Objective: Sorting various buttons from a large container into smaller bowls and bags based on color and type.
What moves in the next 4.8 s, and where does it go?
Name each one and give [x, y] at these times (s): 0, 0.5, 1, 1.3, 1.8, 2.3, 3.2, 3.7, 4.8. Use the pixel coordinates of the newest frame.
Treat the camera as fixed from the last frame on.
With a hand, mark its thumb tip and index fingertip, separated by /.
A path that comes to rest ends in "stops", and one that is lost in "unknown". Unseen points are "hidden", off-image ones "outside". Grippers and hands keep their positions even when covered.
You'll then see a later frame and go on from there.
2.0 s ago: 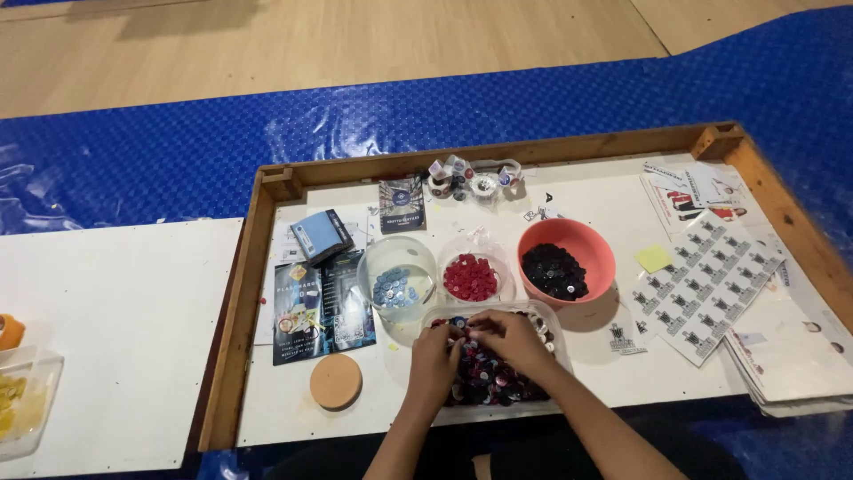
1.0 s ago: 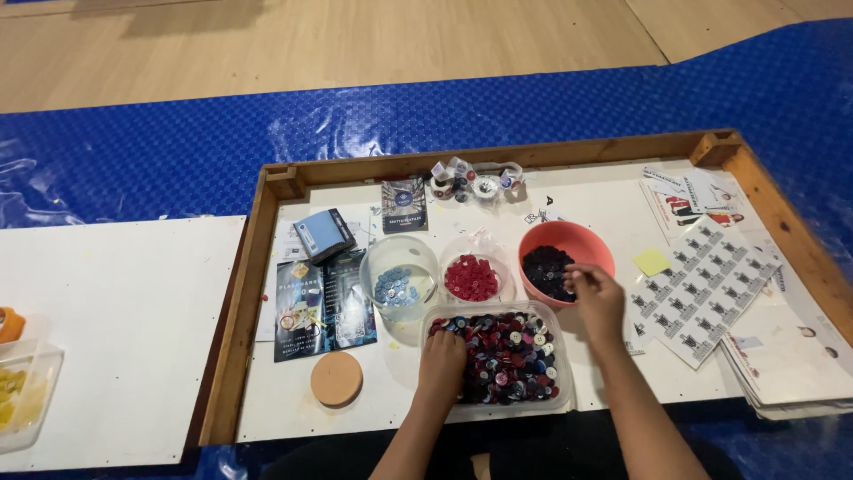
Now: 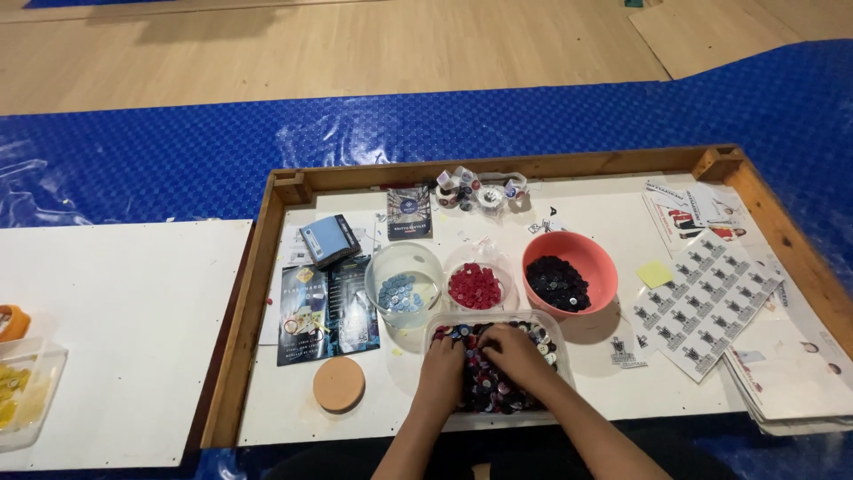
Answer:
black button: [481, 347] [571, 284] hidden hidden hidden hidden hidden hidden hidden
black button: hidden hidden hidden hidden hidden hidden [498, 334] [567, 291] hidden
left hand: [451, 369]/[458, 360] [454, 366]/[460, 363] [453, 355]/[457, 360] [456, 355]/[460, 355] [462, 355]/[463, 357] [474, 350]/[476, 348] [494, 390]/[493, 389] [509, 406]/[515, 399] [493, 386]/[492, 359]
right hand: [487, 350]/[479, 346] [574, 291]/[571, 279] [481, 360]/[476, 350] [490, 342]/[497, 352] [577, 294]/[577, 285] [515, 319]/[509, 313] [498, 338]/[493, 336] [575, 299]/[566, 286] [514, 346]/[505, 328]

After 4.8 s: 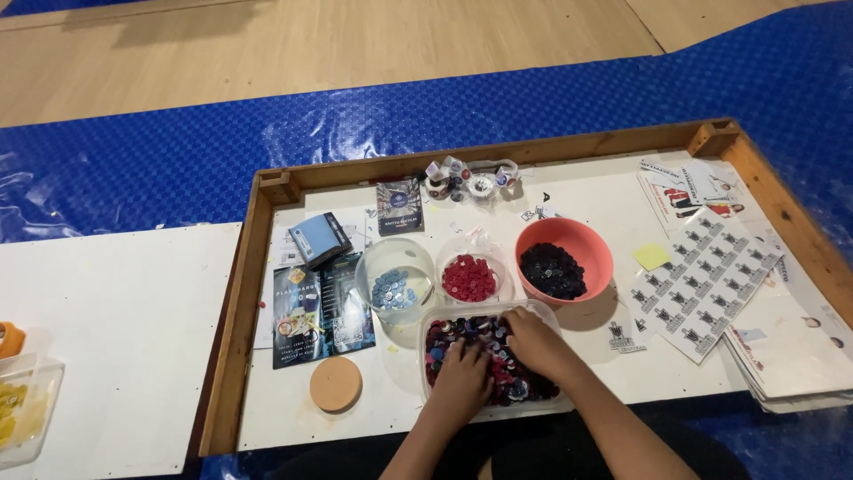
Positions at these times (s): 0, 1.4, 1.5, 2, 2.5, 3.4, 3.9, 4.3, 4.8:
left hand: [491, 378]/[489, 350] [488, 390]/[474, 348] [487, 391]/[472, 353] [476, 370]/[464, 363] [465, 358]/[463, 350] [385, 307]/[391, 281] [490, 380]/[472, 334] [483, 387]/[469, 324] [487, 385]/[475, 335]
right hand: [511, 337]/[501, 318] [503, 379]/[494, 352] [499, 337]/[513, 348] [511, 337]/[513, 347] [499, 328]/[496, 336] [487, 384]/[475, 355] [517, 345]/[514, 327] [493, 369]/[471, 342] [533, 335]/[541, 341]

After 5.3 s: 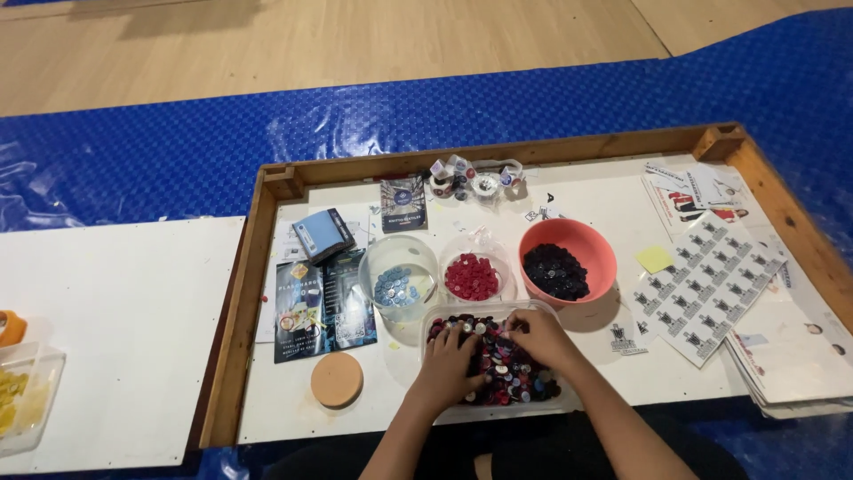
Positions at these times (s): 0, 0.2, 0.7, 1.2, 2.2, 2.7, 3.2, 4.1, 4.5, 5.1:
light blue button: [508, 333] [492, 342] [387, 280] hidden hidden hidden hidden hidden hidden hidden
left hand: [487, 379]/[478, 334] [489, 348]/[485, 350] [387, 299]/[388, 280] [483, 385]/[469, 337] [483, 390]/[466, 327] [485, 390]/[466, 327] [485, 389]/[466, 327] [487, 355]/[476, 360] [395, 293]/[389, 289] [464, 355]/[466, 339]
right hand: [507, 332]/[508, 335] [492, 341]/[492, 341] [491, 395]/[481, 341] [515, 356]/[499, 345] [534, 343]/[520, 346] [533, 331]/[527, 338] [542, 322]/[532, 321] [488, 348]/[487, 350] [542, 329]/[538, 330] [516, 340]/[519, 346]

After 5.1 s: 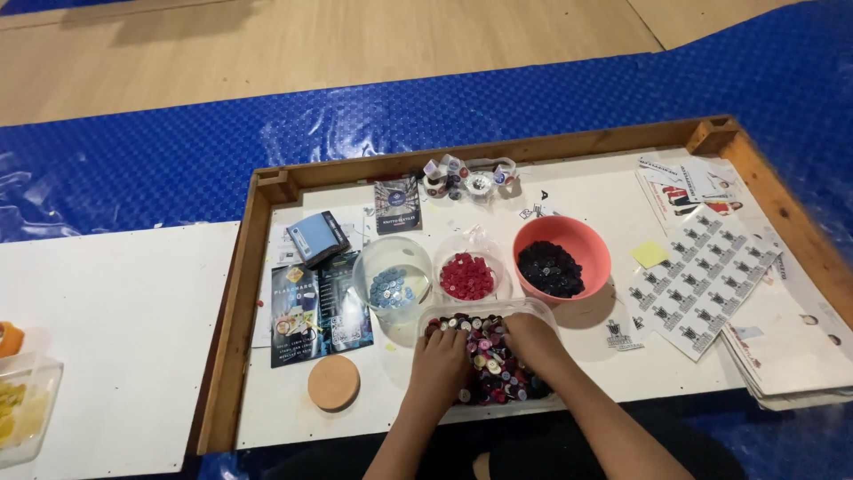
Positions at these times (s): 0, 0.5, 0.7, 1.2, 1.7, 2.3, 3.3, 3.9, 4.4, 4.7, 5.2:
light blue button: hidden [467, 336] [391, 298] hidden hidden hidden hidden hidden hidden hidden hidden
left hand: [461, 355]/[464, 339] [466, 341]/[464, 352] [383, 299]/[392, 295] [390, 316]/[392, 297] [469, 396]/[459, 344] [481, 371]/[472, 332] [481, 398]/[469, 333] [470, 390]/[468, 335] [478, 397]/[469, 334] [474, 384]/[468, 343] [476, 369]/[478, 347]
right hand: [513, 338]/[516, 344] [481, 344]/[480, 346] [492, 360]/[493, 325] [489, 380]/[478, 347] [527, 379]/[526, 347] [497, 345]/[486, 332] [490, 365]/[492, 340] [531, 366]/[528, 374] [509, 377]/[502, 353] [499, 352]/[484, 339] [515, 360]/[514, 364]

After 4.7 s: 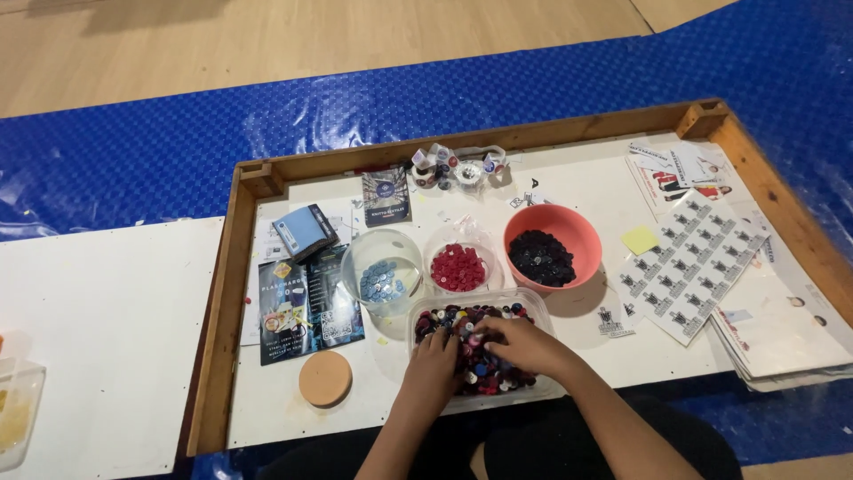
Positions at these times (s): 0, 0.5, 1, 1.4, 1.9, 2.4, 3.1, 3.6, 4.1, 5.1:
red button: hidden hidden hidden hidden hidden hidden hidden hidden [502, 328] [489, 264]
left hand: [464, 376]/[458, 335] [467, 361]/[468, 339] [472, 365]/[474, 344] [482, 376]/[479, 370] [484, 352]/[484, 330] [496, 358]/[483, 358] [470, 345]/[468, 351] [466, 338]/[468, 329] [463, 336]/[464, 328] [486, 362]/[473, 324]
right hand: [488, 344]/[473, 332] [505, 351]/[505, 355] [488, 346]/[490, 342] [492, 343]/[490, 335] [497, 319]/[495, 323] [494, 310]/[490, 314] [498, 346]/[498, 344] [496, 348]/[505, 346] [502, 329]/[502, 334] [496, 276]/[488, 257]

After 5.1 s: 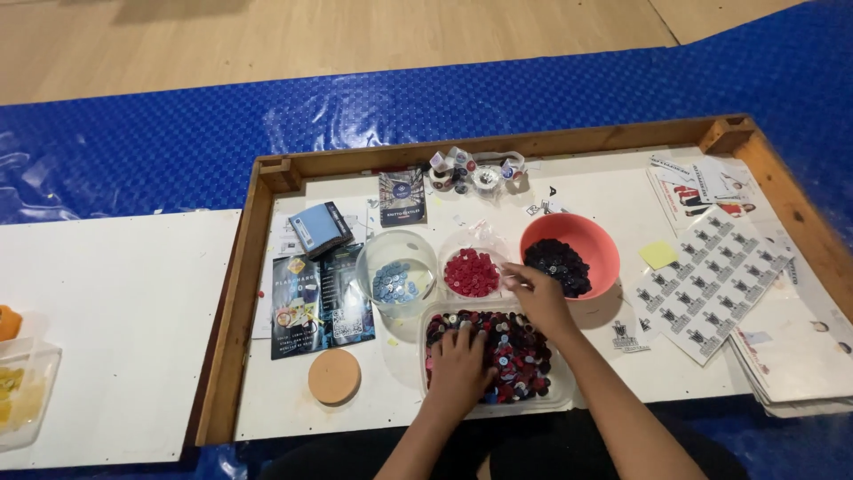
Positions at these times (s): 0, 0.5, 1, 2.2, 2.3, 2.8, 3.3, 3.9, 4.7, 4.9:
red button: hidden hidden hidden hidden hidden hidden hidden hidden [485, 316] [494, 271]
left hand: [495, 369]/[483, 330] [484, 375]/[479, 358] [493, 361]/[484, 349] [495, 358]/[502, 356] [488, 348]/[495, 346] [483, 336]/[472, 352] [477, 330]/[481, 337] [465, 330]/[465, 324] [482, 359]/[473, 339] [480, 361]/[480, 347]
right hand: [510, 283]/[502, 264] [502, 351]/[506, 350] [495, 262]/[488, 268] [512, 374]/[509, 366] [498, 377]/[495, 356] [504, 359]/[504, 348] [491, 346]/[491, 345] [475, 346]/[466, 340] [484, 315]/[483, 308] [494, 283]/[491, 264]

